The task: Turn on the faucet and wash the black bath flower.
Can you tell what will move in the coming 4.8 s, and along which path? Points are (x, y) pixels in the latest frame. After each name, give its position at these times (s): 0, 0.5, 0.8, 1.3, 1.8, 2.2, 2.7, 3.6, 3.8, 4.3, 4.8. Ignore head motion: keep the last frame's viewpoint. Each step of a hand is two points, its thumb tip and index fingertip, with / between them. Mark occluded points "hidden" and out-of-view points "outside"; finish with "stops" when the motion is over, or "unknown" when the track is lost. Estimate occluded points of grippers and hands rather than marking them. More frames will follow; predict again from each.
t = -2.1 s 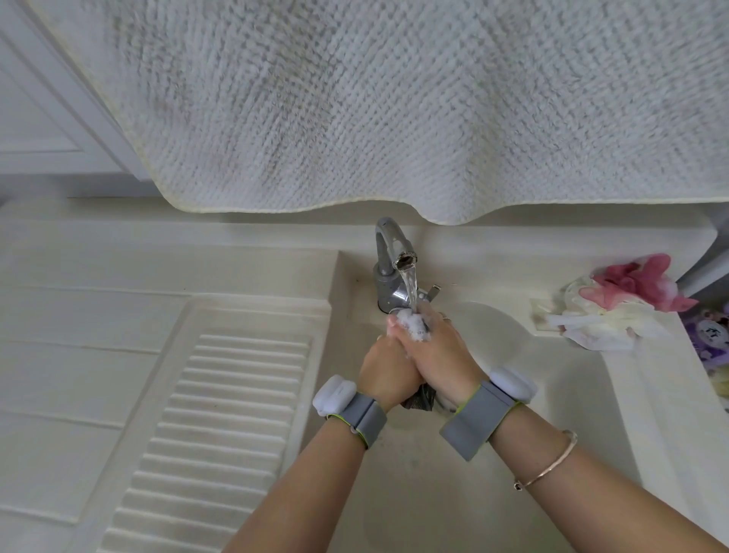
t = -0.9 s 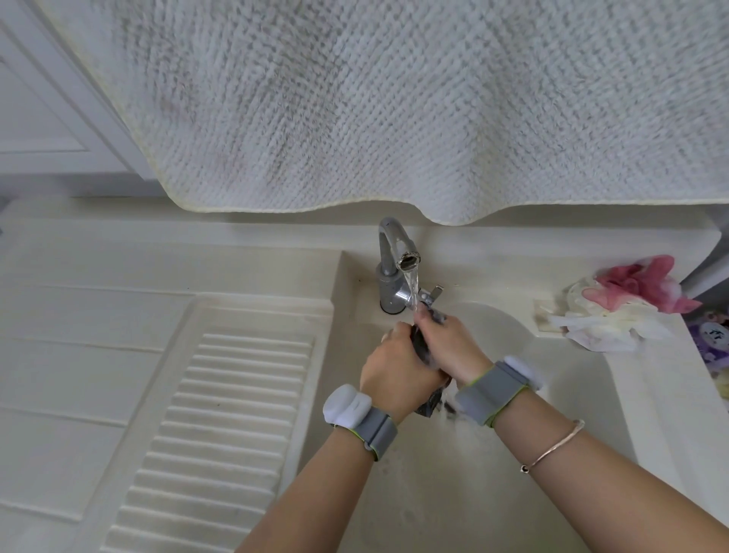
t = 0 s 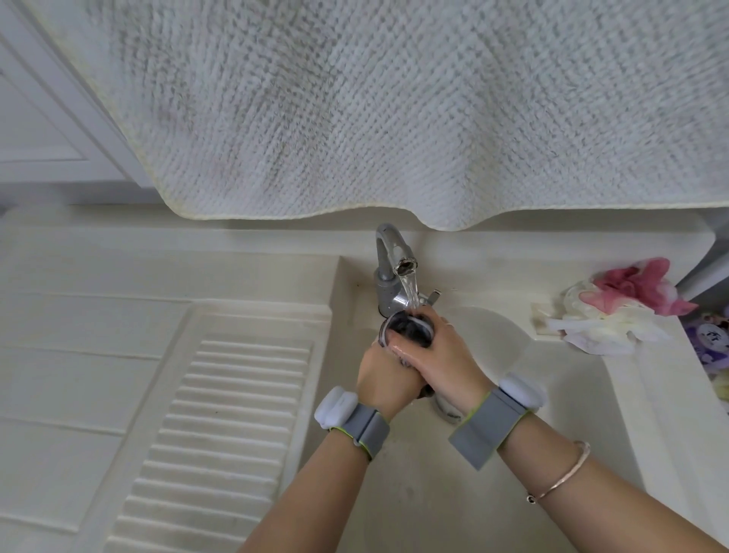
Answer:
black mesh bath flower: (410, 336) (414, 342) (410, 346) (412, 346) (416, 338) (411, 359) (423, 360) (416, 350) (412, 350) (414, 331) (410, 342)
left hand: (414, 341)/(416, 332) (423, 351)/(408, 339) (425, 360)/(413, 350) (428, 352)/(410, 333) (440, 377)/(398, 305) (435, 359)/(416, 333) (415, 355)/(414, 331) (438, 372)/(414, 312) (436, 355)/(423, 334) (424, 349)/(426, 341) (429, 356)/(419, 340)
right hand: (381, 335)/(392, 317) (420, 325)/(408, 336) (387, 336)/(394, 332) (401, 314)/(400, 335) (429, 301)/(414, 316) (413, 324)/(410, 305) (386, 321)/(397, 316) (420, 309)/(414, 322) (411, 315)/(406, 296) (383, 326)/(393, 311) (409, 307)/(398, 325)

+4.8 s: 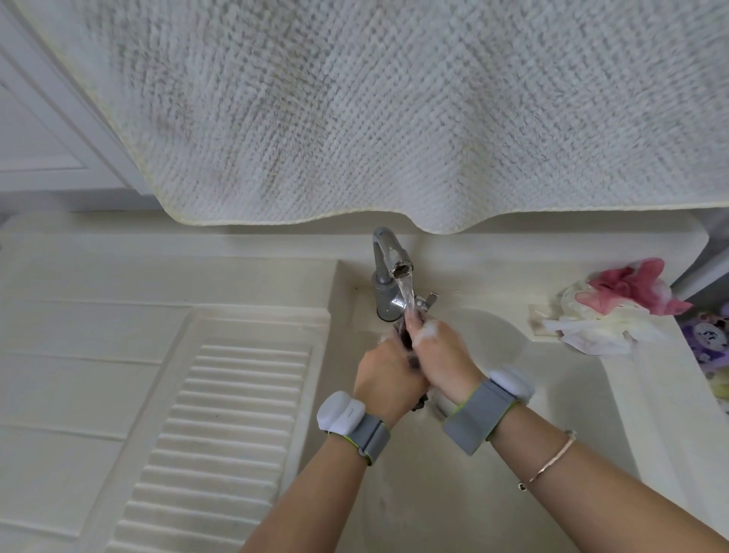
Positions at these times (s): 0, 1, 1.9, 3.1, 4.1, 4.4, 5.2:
black mesh bath flower: (408, 344) (417, 344) (414, 332) (413, 340) (412, 357) (411, 347) (414, 359)
left hand: (426, 358)/(416, 342) (438, 366)/(416, 321) (416, 347)/(418, 334) (422, 345)/(409, 327) (429, 354)/(409, 329) (407, 342)/(407, 323) (427, 337)/(417, 318)
right hand: (406, 310)/(396, 328) (415, 299)/(410, 330) (380, 324)/(390, 320) (403, 304)/(395, 326) (408, 328)/(396, 302) (377, 328)/(386, 314) (425, 306)/(414, 301)

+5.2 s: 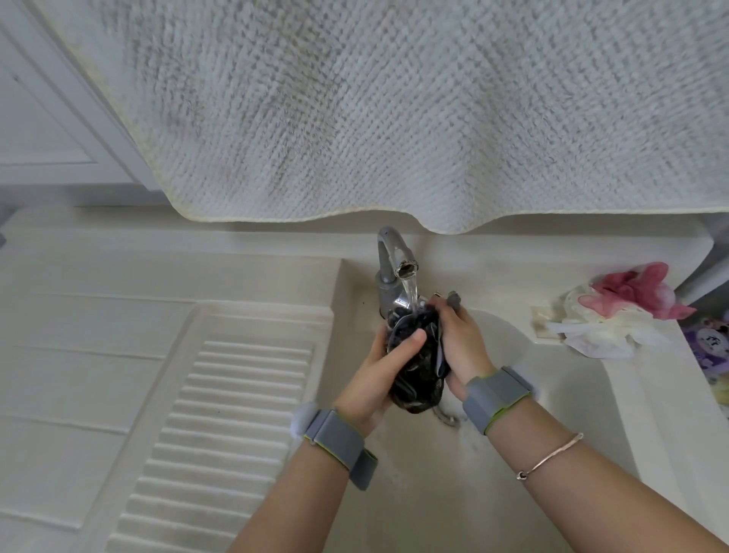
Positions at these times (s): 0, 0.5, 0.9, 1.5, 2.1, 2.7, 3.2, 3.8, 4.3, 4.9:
black mesh bath flower: (418, 359) (419, 339) (421, 355) (410, 350) (414, 349) (425, 344) (424, 343) (431, 360) (465, 358) (455, 348)
left hand: (432, 337)/(421, 318) (421, 339)/(419, 326) (422, 336)/(411, 326) (423, 334)/(419, 320) (415, 337)/(405, 328) (442, 336)/(406, 304) (424, 334)/(413, 325) (412, 316)/(422, 314) (411, 295)/(435, 304) (418, 314)/(439, 318)
right hand: (429, 306)/(419, 301) (380, 320)/(392, 312) (406, 299)/(404, 329) (414, 313)/(408, 291) (401, 305)/(398, 306) (434, 306)/(426, 304) (392, 320)/(402, 312) (437, 313)/(439, 329) (470, 314)/(474, 334) (468, 306)/(463, 322)

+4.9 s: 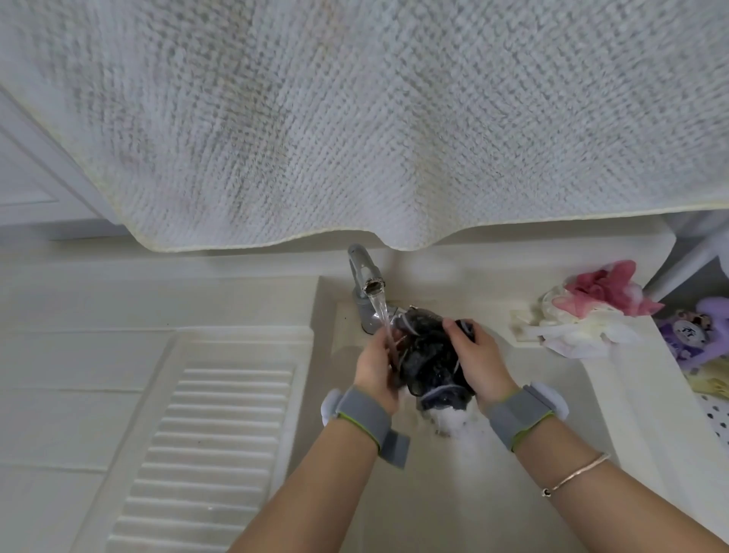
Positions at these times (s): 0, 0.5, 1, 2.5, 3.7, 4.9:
black mesh bath flower: (433, 359) (401, 373) (397, 378) (395, 347) (394, 345) (385, 361)
left hand: (395, 327)/(415, 330) (422, 374)/(396, 350) (407, 369)/(407, 368) (401, 361)/(403, 352) (404, 363)/(404, 346) (410, 365)/(398, 346)
right hand: (443, 316)/(439, 332) (415, 351)/(414, 320) (358, 348)/(380, 350) (361, 343)/(376, 343) (356, 354)/(372, 330) (377, 335)/(373, 316)

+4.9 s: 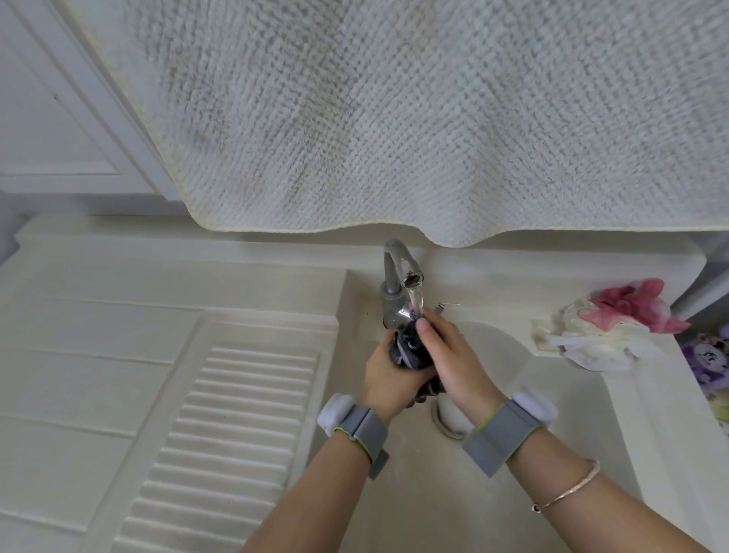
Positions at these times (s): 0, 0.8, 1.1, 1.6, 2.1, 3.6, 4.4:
black mesh bath flower: (413, 353) (422, 360) (430, 365) (419, 352) (424, 352) (414, 354) (418, 362)
left hand: (438, 359)/(425, 341) (437, 361)/(425, 350) (457, 411)/(420, 317) (444, 365)/(424, 356) (419, 355)/(417, 369) (428, 358)/(420, 369) (424, 362)/(417, 335)
right hand: (408, 327)/(404, 310) (414, 322)/(411, 346) (429, 323)/(418, 334) (387, 358)/(399, 324) (408, 324)/(410, 353) (407, 320)/(407, 339) (393, 332)/(402, 315)

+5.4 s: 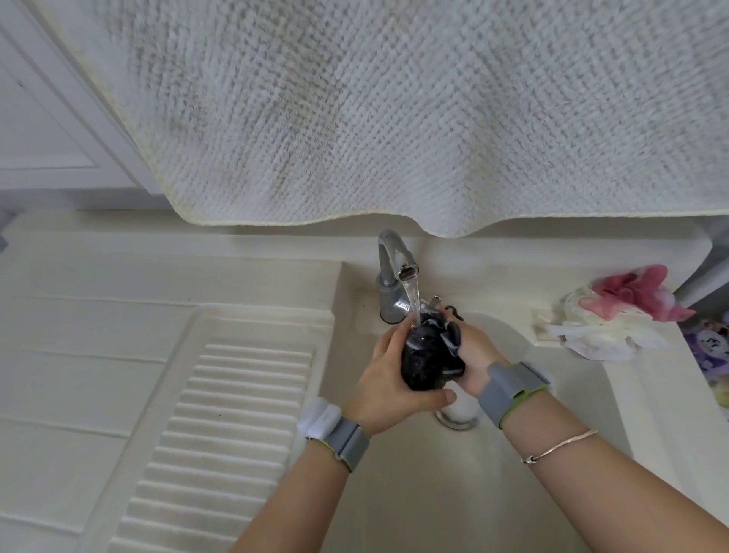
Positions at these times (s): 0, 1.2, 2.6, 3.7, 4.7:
black mesh bath flower: (431, 353) (422, 349) (418, 375) (403, 368) (424, 354)
left hand: (455, 396)/(420, 314) (435, 357)/(424, 340) (390, 336)/(397, 332) (362, 333)/(375, 326) (440, 393)/(420, 327)
right hand: (428, 308)/(414, 326) (412, 301)/(411, 329) (427, 330)/(415, 337) (444, 307)/(431, 317) (445, 320)/(419, 318)

